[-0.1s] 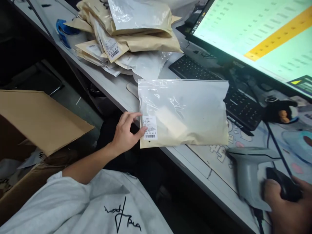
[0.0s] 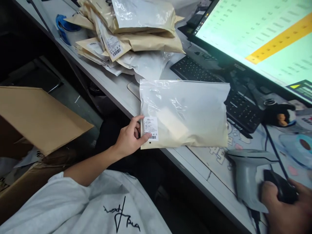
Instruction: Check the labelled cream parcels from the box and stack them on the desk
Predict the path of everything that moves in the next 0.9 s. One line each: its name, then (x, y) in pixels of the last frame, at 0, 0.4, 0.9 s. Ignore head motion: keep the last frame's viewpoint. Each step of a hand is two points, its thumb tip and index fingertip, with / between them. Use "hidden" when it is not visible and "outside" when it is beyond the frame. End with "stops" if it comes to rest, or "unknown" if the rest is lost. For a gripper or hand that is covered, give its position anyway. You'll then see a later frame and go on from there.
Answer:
left hand: (150, 134)/(144, 118) (153, 137)/(149, 122) (152, 137)/(149, 122)

